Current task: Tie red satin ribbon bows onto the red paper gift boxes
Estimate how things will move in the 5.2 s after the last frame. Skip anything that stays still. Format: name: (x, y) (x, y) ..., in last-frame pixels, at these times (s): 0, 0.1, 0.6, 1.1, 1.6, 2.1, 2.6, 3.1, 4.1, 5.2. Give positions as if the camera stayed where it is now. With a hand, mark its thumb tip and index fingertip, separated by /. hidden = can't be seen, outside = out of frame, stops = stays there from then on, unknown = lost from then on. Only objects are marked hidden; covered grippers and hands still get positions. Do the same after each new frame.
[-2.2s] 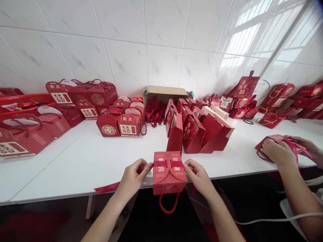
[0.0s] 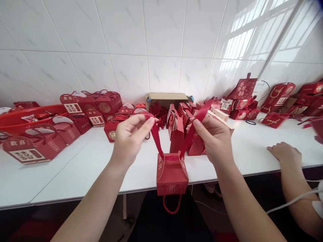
red satin ribbon: (159, 143) (158, 137) (161, 125) (170, 129) (170, 130) (171, 147) (171, 161) (171, 163) (171, 165) (173, 165)
left hand: (153, 120)/(156, 120) (159, 116)/(161, 114) (165, 105)/(169, 111) (173, 125)/(170, 117) (171, 124)/(168, 121) (133, 139)/(130, 125) (143, 161)/(143, 161) (170, 172)/(171, 162) (170, 165)/(171, 158) (161, 163)/(148, 171)
right hand: (195, 122)/(193, 121) (187, 120)/(186, 116) (182, 112)/(179, 109) (184, 123)/(175, 125) (181, 132)/(171, 131) (214, 145)/(210, 141) (207, 158)/(204, 150) (175, 172)/(172, 161) (173, 167)/(171, 158) (190, 162)/(195, 169)

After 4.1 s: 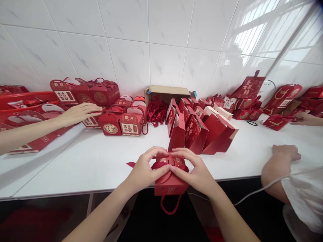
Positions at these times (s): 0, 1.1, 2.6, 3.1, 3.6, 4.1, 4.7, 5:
red gift box with rope handle: (171, 175) (172, 174) (171, 175) (168, 179) (166, 180) (167, 178) (166, 181) (164, 179)
red satin ribbon: (169, 165) (172, 165) (175, 160) (171, 160) (174, 156) (169, 160) (167, 162) (169, 157)
left hand: (169, 165)/(169, 157) (159, 162)/(143, 170) (163, 157)/(156, 160) (171, 156)/(164, 170) (178, 142)/(177, 144) (166, 161)/(167, 160) (164, 161)/(161, 164) (166, 157)/(163, 158)
right hand: (172, 168)/(170, 157) (190, 163)/(195, 170) (178, 159)/(173, 163) (172, 161)/(167, 162) (173, 161)/(171, 174) (173, 159)/(179, 159) (169, 164)/(166, 169) (171, 160)/(166, 165)

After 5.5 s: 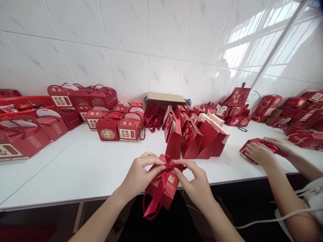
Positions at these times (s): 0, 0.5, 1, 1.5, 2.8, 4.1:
red satin ribbon: (169, 165) (169, 167) (163, 172) (164, 172) (167, 169) (168, 167)
left hand: (165, 166)/(167, 166) (166, 166)/(168, 168) (162, 166)/(163, 169) (160, 160)/(163, 163) (167, 162)/(159, 165) (169, 162)/(158, 164)
right hand: (176, 168)/(173, 163) (180, 163)/(172, 158) (176, 168)/(163, 169) (177, 171)/(162, 175) (177, 168)/(165, 179) (174, 162)/(178, 166)

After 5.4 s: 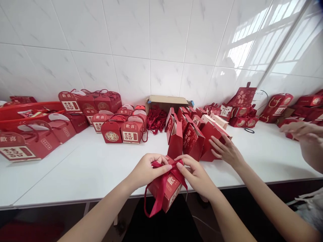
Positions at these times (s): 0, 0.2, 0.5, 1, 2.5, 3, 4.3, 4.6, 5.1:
red gift box with rope handle: (166, 186) (166, 187) (166, 188) (165, 190) (136, 193) (142, 189) (193, 194) (196, 196) (197, 197)
red satin ribbon: (171, 167) (171, 168) (171, 169) (172, 172) (138, 174) (142, 175) (198, 184) (201, 185) (202, 185)
row of large red paper bags: (199, 141) (199, 141) (199, 141) (199, 141) (199, 141) (199, 141) (210, 143) (271, 116) (271, 116)
left hand: (172, 166)/(163, 172) (172, 168)/(164, 173) (171, 170)/(155, 170) (170, 173)/(155, 172) (137, 175)/(130, 179) (138, 176)/(128, 188) (184, 165)/(181, 149) (199, 166)/(194, 150) (204, 164)/(202, 159)
right hand: (178, 165)/(177, 172) (179, 160)/(177, 169) (181, 160)/(179, 171) (182, 163)/(180, 173) (153, 173)/(151, 178) (136, 216)/(157, 169) (198, 217)/(212, 182) (192, 162)/(196, 145) (205, 152)/(213, 135)

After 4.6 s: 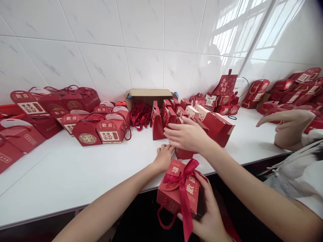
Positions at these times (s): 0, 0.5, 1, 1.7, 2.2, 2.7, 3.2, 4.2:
red gift box with rope handle: (178, 189) (181, 189) (184, 174) (185, 175) (184, 175) (173, 160) (151, 150) (151, 150)
red satin ribbon: (182, 178) (185, 177) (186, 165) (187, 166) (186, 165) (175, 151) (150, 141) (150, 141)
row of red and pink paper bags: (179, 117) (179, 117) (179, 120) (199, 117) (207, 114) (214, 101) stops
row of small red paper bags: (172, 106) (172, 106) (172, 106) (172, 106) (172, 106) (172, 106) (172, 106) (167, 111)
left hand: (181, 159)/(177, 144) (187, 156)/(185, 151) (162, 138)/(153, 128) (181, 135)/(175, 126) (191, 136)/(187, 125) (155, 128)/(153, 123) (149, 126)/(144, 119) (154, 123)/(152, 119)
right hand: (172, 157)/(177, 139) (186, 145)/(194, 126) (181, 188)/(198, 163) (184, 186)/(198, 164) (183, 185)/(197, 163) (170, 169)/(184, 150) unknown

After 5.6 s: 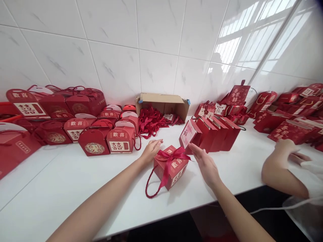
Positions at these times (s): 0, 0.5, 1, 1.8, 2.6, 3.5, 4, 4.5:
red gift box with rope handle: (171, 167) (171, 167) (171, 167) (170, 168) (219, 132) (219, 132) (219, 132) hidden
red satin ribbon: (171, 157) (171, 157) (171, 157) (170, 157) (222, 126) stops
red gift box with rope handle: (121, 140) (121, 140) (121, 140) (121, 140) (120, 141) (133, 139) (161, 142) (161, 142)
red satin ribbon: hidden hidden hidden hidden hidden (163, 116) (185, 129) (173, 117)
row of small red paper bags: (211, 134) (214, 136) (302, 149) (302, 149) (302, 149) hidden hidden hidden
left hand: (160, 142)/(163, 140) (150, 139)/(156, 137) (152, 139)/(156, 138) (151, 138)/(157, 139) (146, 149)/(146, 139) (134, 148)/(133, 139) (160, 108)/(172, 114) (167, 111)/(169, 108)
right hand: (203, 150)/(192, 145) (197, 121)/(194, 119) (204, 129)/(203, 128) (172, 181)/(193, 154) (193, 169)/(197, 161) (164, 109)/(163, 109) (187, 113)/(186, 112) (216, 108)/(210, 107)

